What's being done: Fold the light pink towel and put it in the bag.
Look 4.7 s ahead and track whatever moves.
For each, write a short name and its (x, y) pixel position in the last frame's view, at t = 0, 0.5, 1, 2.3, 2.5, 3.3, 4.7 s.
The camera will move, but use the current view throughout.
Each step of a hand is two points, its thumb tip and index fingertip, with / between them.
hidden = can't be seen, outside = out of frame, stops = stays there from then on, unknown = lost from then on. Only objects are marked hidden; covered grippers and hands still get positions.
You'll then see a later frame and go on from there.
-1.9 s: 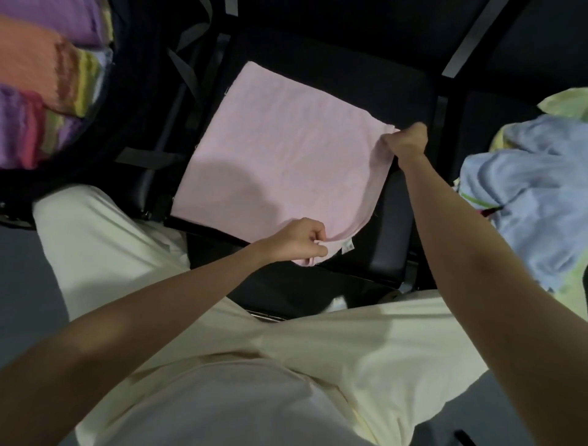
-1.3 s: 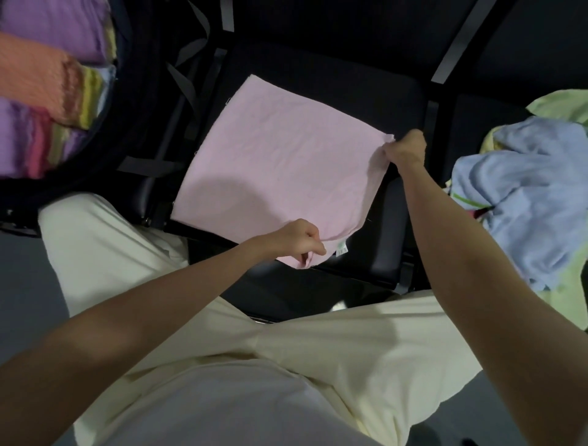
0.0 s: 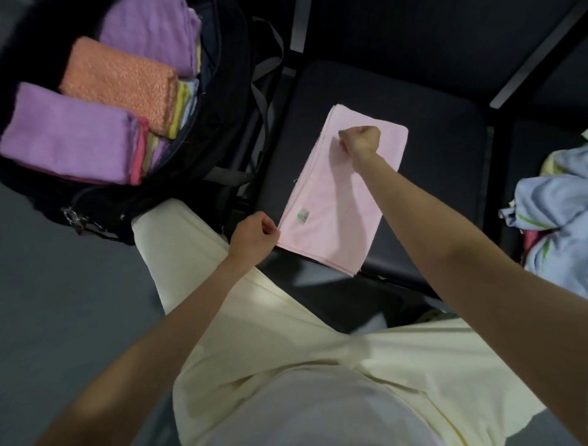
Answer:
light pink towel: (338, 191) (351, 194) (359, 203) (366, 206) (370, 205) (358, 227) outside
left hand: (274, 232)/(273, 231) (288, 245)/(303, 234) (302, 252)/(310, 239) (313, 239)/(324, 211) (320, 231)/(322, 219) (326, 198)/(312, 176) outside
right hand: (340, 136)/(344, 136) (342, 280)/(350, 256) (368, 263)/(373, 261) (374, 259)/(380, 225) (384, 248)/(380, 242) (393, 215)/(407, 208) outside

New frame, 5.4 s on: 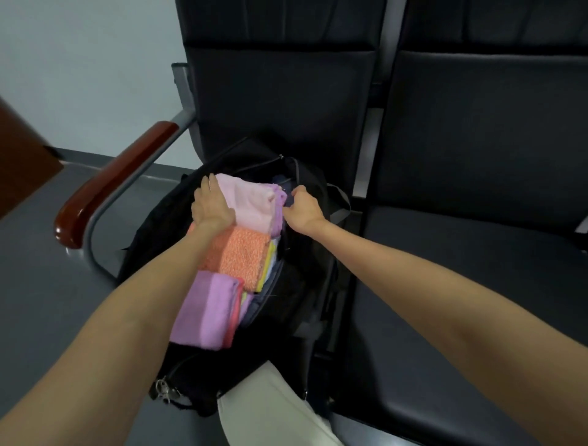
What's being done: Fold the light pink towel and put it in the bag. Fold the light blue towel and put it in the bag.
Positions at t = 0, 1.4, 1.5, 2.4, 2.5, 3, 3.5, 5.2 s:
light pink towel: (250, 202) hidden hidden (233, 197) stops
light blue striped towel: hidden outside outside outside outside outside outside (551, 440)
left hand: (228, 213)/(208, 176) outside outside (452, 312)/(472, 315) (405, 311)/(417, 313) (483, 402)/(487, 383) (526, 433)/(518, 427) (356, 356)/(366, 370)
right hand: (284, 204)/(292, 200) outside outside outside (561, 392)/(565, 402) outside outside (523, 384)/(510, 370)

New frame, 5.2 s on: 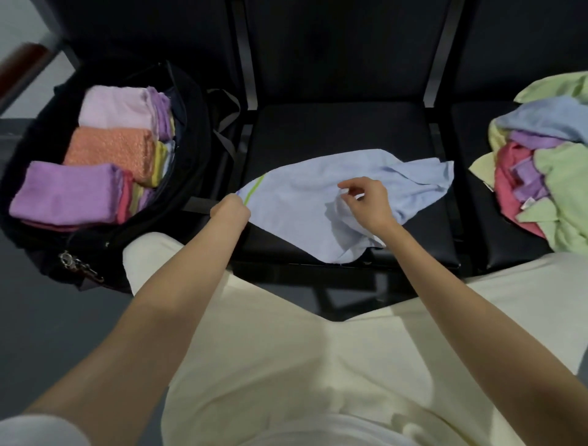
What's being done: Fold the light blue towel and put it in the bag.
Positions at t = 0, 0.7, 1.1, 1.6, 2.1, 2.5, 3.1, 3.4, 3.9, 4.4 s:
light blue striped towel: (326, 198) (360, 194) (360, 194) (361, 199) (355, 194) (359, 155) (342, 119) (344, 110) (366, 60) (330, 177)
left hand: (230, 207)/(233, 210) (341, 211)/(336, 206) (347, 221)/(344, 216) (323, 222)/(321, 215) (276, 206)/(273, 207) (241, 100)/(241, 101) outside outside (248, 2)/(260, 6) (244, 215)/(248, 220)
right hand: (346, 194)/(339, 187) (377, 207)/(375, 203) (368, 206)/(365, 183) (377, 180)/(372, 179) (413, 143)/(404, 140) (477, 74)/(462, 72) outside outside (494, 28)/(483, 32) (394, 209)/(393, 211)

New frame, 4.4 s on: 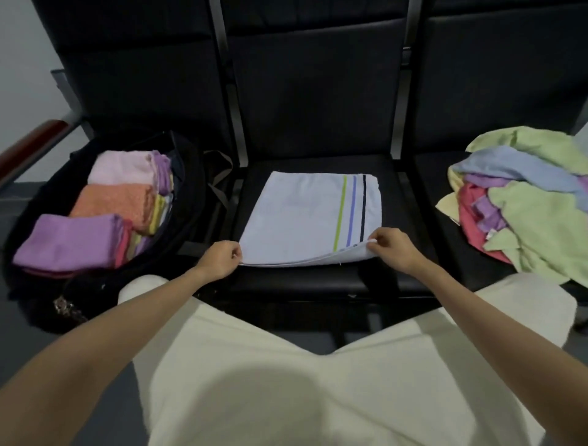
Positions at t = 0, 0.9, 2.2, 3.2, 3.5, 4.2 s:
light blue striped towel: (311, 219) (305, 213) (280, 225) (282, 222) (284, 232) (291, 231)
left hand: (234, 257)/(237, 262) (344, 238)/(344, 238) (252, 257)/(240, 256) (242, 273)/(249, 268) (249, 288)/(254, 284) (261, 237)/(259, 227)
right hand: (370, 244)/(369, 246) (384, 214)/(382, 223) (282, 168)/(281, 172) (310, 281)/(304, 274) (311, 275)/(315, 277) (324, 242)/(327, 240)

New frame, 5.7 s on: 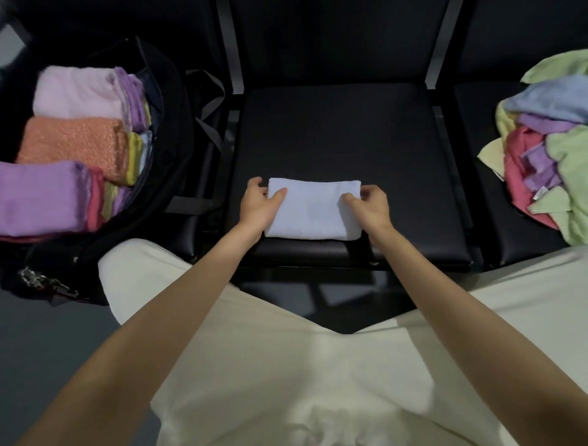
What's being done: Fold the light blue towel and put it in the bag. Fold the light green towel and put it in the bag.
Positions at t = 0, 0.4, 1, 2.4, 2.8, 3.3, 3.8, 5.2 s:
light blue striped towel: (313, 210) (304, 206) (102, 104) (81, 91) stops
light green towel: (570, 184) (570, 184) (570, 184) (570, 184) (570, 184) (570, 184) (575, 194) (359, 194)
left hand: (284, 188)/(258, 177) (284, 199)/(267, 205) (52, 91)/(41, 93) (176, 84)/(151, 45) (377, 103)/(371, 66) (544, 162)/(562, 134) outside/(582, 152) (334, 197)/(330, 178)
right hand: (346, 196)/(351, 194) (329, 191)/(345, 193) (135, 102)/(149, 99) (256, 74)/(260, 20) (469, 123)/(499, 80) outside outside (401, 205)/(394, 193)

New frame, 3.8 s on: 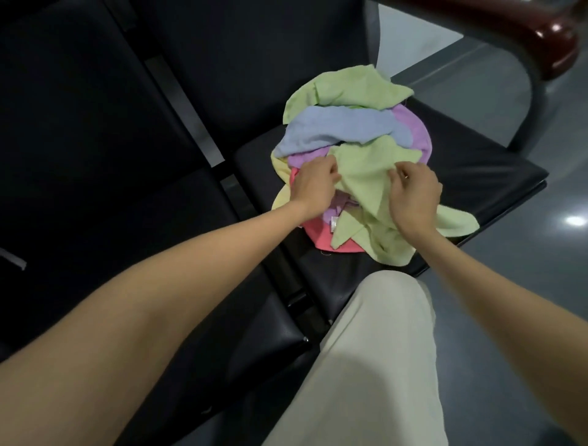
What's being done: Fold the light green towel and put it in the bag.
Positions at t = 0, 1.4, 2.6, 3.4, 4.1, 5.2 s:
light green towel: (377, 193) (188, 310) (177, 312) (149, 308) (144, 304) (106, 328)
left hand: (333, 172)/(331, 178) (97, 385)/(88, 359) outside outside outside outside
right hand: (396, 169)/(394, 172) (191, 332)/(183, 319) (205, 332)/(210, 328) (198, 313)/(206, 313) (114, 344)/(109, 340) (119, 336)/(125, 330)

